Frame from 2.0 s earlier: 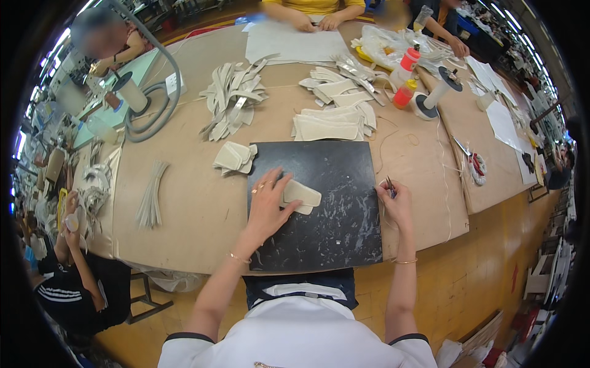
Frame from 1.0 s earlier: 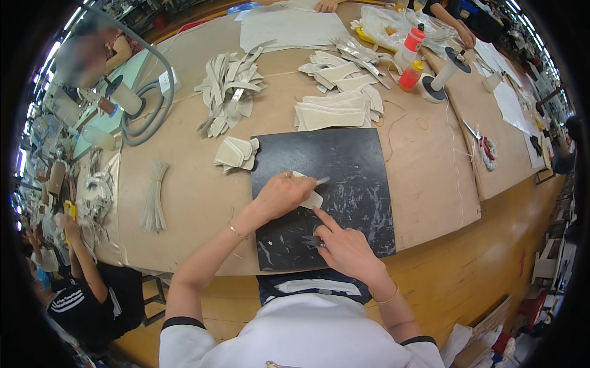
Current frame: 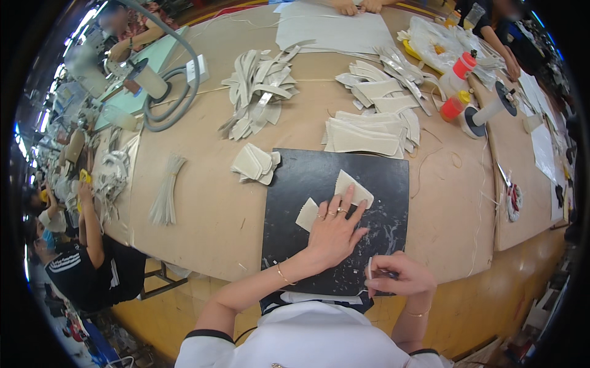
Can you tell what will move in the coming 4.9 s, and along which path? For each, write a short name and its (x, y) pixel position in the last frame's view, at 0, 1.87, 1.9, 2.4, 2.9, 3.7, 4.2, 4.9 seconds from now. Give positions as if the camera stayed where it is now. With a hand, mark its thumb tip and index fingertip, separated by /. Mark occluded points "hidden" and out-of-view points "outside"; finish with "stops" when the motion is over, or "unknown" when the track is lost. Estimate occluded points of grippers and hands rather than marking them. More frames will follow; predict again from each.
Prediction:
beige tapered fabric piece: (309, 216) (309, 216) (309, 216) (309, 216) (320, 235) (317, 235) (313, 237) (311, 237)
dark thread snips: (386, 273) (350, 282) (349, 283) (361, 273) (403, 294) (339, 253) (332, 233) (332, 234)
thin white tape strip: (371, 268) (331, 275) (329, 275) (330, 267) (375, 289) (311, 248) (313, 224) (310, 224)
left hand: (363, 231)/(366, 202) (320, 271)/(321, 269) (320, 270)/(320, 268) (322, 269)/(325, 254) (333, 270)/(330, 242) (300, 248)/(300, 243) (302, 224)/(298, 220) (299, 223)/(297, 220)
right hand: (369, 284)/(377, 284) (320, 292)/(322, 276) (319, 292)/(322, 272) (336, 276)/(337, 274) (379, 298)/(385, 298) (320, 253)/(323, 253) (322, 230)/(332, 239) (319, 231)/(326, 234)

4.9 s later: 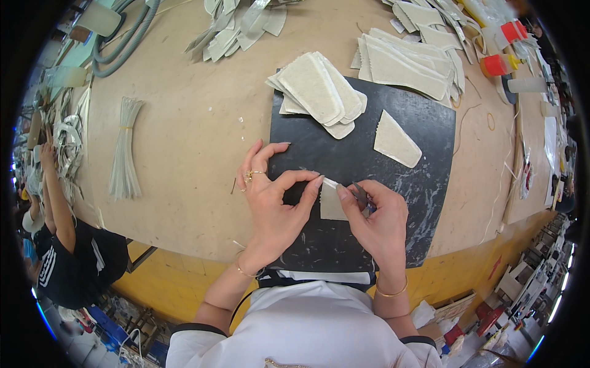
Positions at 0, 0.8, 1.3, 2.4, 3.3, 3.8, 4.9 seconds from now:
dark thread snips: (361, 197) (354, 194) (353, 192) (380, 208) (383, 212) (394, 215) (381, 211)
thin white tape strip: (330, 182) (329, 182) (329, 180) (351, 192) (359, 197) (366, 201) (364, 187)
left hand: (316, 181)/(312, 177) (312, 180)/(310, 169) (307, 218)/(325, 183) (315, 212)/(338, 190) (321, 223)/(344, 189) (322, 224)/(348, 193) (316, 212)/(346, 186)
right hand: (344, 193)/(351, 195) (342, 191)/(353, 196) (343, 191)/(352, 193) (368, 201)/(377, 209) (369, 207)/(376, 211) (381, 213)/(387, 216) (376, 208)/(376, 192)

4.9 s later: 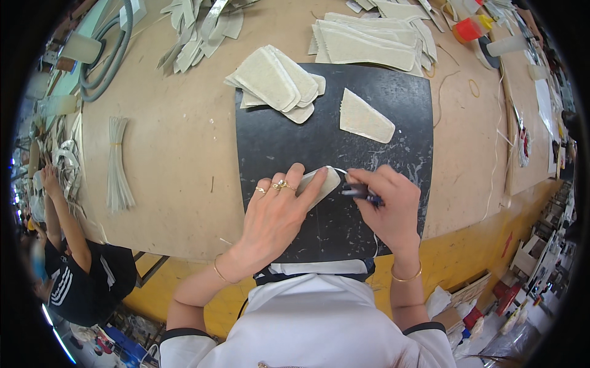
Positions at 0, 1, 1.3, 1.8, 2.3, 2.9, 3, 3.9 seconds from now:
dark thread snips: (362, 193) (331, 220) (371, 209) (356, 192) (338, 173) (337, 177) (338, 179) (336, 183)
thin white tape strip: (341, 170) (333, 174) (352, 186) (363, 161) (315, 166) (313, 171) stops
left hand: (297, 202)/(321, 171) (297, 196)/(327, 171) (302, 187)/(316, 162) (310, 195)/(295, 165) (306, 198)/(296, 178) (308, 198)/(299, 175) (307, 198)/(298, 175) (306, 198)/(302, 170)
right hand: (357, 191)/(354, 174) (350, 211)/(335, 181) (368, 214)/(356, 172) (486, 181)/(493, 172) (317, 175)/(336, 171) (322, 176)/(337, 181) stops

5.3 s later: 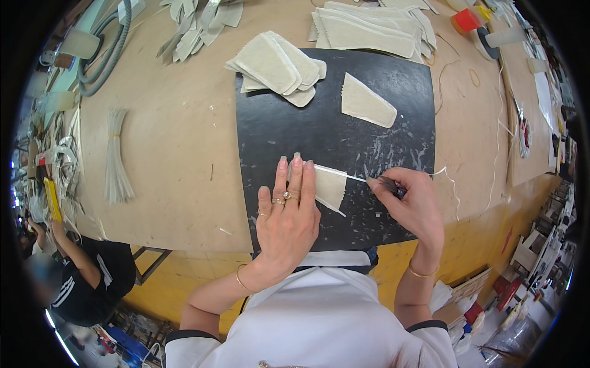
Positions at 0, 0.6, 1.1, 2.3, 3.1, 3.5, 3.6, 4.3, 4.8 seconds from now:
beige tapered fabric piece: (324, 185) (318, 182) (316, 181) (311, 193) (279, 172) (267, 148) (265, 148) (253, 149) (253, 149)
beige tapered fabric piece: (367, 102) (367, 102) (367, 102) (367, 102) (367, 102) (367, 102) (367, 102) (367, 102) (339, 185)
dark thread snips: (392, 187) (385, 187) (427, 192) (361, 182) (390, 172) (402, 170) (401, 166) (377, 227) (398, 242)
thin white tape strip: (356, 178) (355, 178) (374, 179) (395, 193) (369, 159) (374, 142) (375, 137) (339, 201) (350, 225)
left hand: (302, 201)/(305, 163) (306, 204)/(339, 173) (313, 208)/(339, 173) (308, 202)/(310, 171) (265, 180)/(250, 183) (295, 184)/(281, 143) (302, 161)/(272, 118) (331, 234)/(332, 212) (326, 234)/(323, 232)
right hand: (373, 184)/(384, 189) (371, 182)/(382, 188) (410, 188)/(419, 195) (347, 175)/(347, 155) (388, 172)/(392, 166) (387, 161)/(395, 157) (388, 156)/(396, 154) (364, 210)/(367, 201) (353, 237)/(362, 195)

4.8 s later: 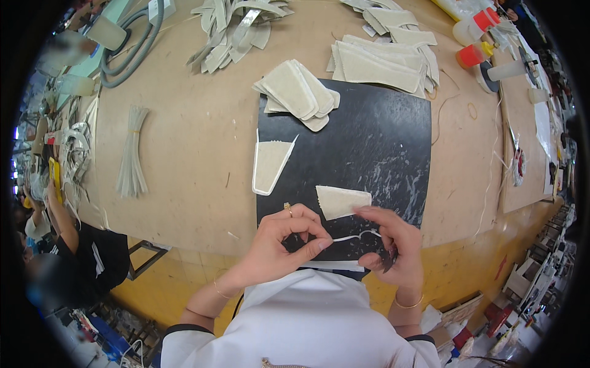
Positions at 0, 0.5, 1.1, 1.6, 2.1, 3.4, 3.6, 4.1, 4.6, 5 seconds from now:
beige tapered fabric piece: (342, 201) (341, 201) (330, 204) (328, 204) (328, 206) (341, 207) stops
dark thread snips: (390, 254) (359, 222) (344, 195) (342, 196) (342, 194) (373, 202) (372, 202) (369, 199) (395, 201) (392, 202)
thin white tape strip: (348, 237) (323, 217) (319, 189) (317, 189) (315, 190) (340, 196) (340, 196) (346, 191) (362, 196) (364, 197)
left hand: (327, 244)/(325, 242) (313, 221)/(309, 216) (308, 197)/(304, 194) (308, 197)/(302, 196) (315, 230)/(322, 206) (316, 223)/(321, 195) (322, 221)/(325, 196) (326, 220)/(339, 192) (326, 228)/(341, 190) (333, 224)/(352, 197)
right hand: (351, 247)/(361, 211) (334, 219)/(339, 219) (330, 192)/(340, 197) (330, 193)/(341, 198) (328, 193)/(339, 197) (360, 199)/(367, 206) (360, 200)/(368, 206) (355, 196)/(367, 201) (380, 199)/(392, 209) (379, 200)/(392, 211)

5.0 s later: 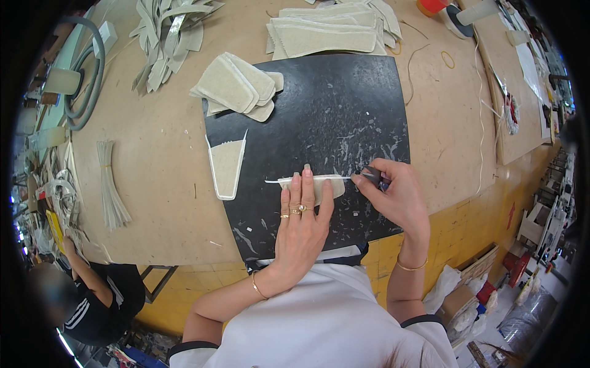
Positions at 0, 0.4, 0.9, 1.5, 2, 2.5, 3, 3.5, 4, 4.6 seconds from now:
beige tapered fabric piece: (314, 190) (314, 189) (316, 192) (319, 192) (320, 191) (317, 191) (316, 193) (326, 195) (317, 212) (291, 178)
dark thread snips: (372, 177) (372, 178) (358, 208) (351, 221) (345, 225) (371, 227) (395, 228) (417, 229) (426, 216) (441, 152)
thin white tape strip: (341, 178) (346, 177) (338, 180) (335, 182) (335, 181) (334, 181) (333, 180) (371, 204) (370, 199) (350, 147)
left hand: (314, 211)/(327, 180) (319, 212)/(334, 180) (304, 211)/(322, 177) (306, 205)/(319, 179) (306, 204)/(320, 179) (310, 201)/(322, 181) (304, 200)/(325, 176) (316, 198)/(333, 176) (324, 197)/(319, 187) (268, 170)/(255, 160)
right hand: (358, 177)/(375, 187) (358, 177)/(371, 185) (345, 191)/(346, 180) (344, 205)/(337, 183) (346, 204)/(337, 184) (345, 206)/(337, 184) (337, 212)/(331, 182) (399, 238)/(399, 212) (406, 224)/(413, 213) (422, 161)/(430, 137)

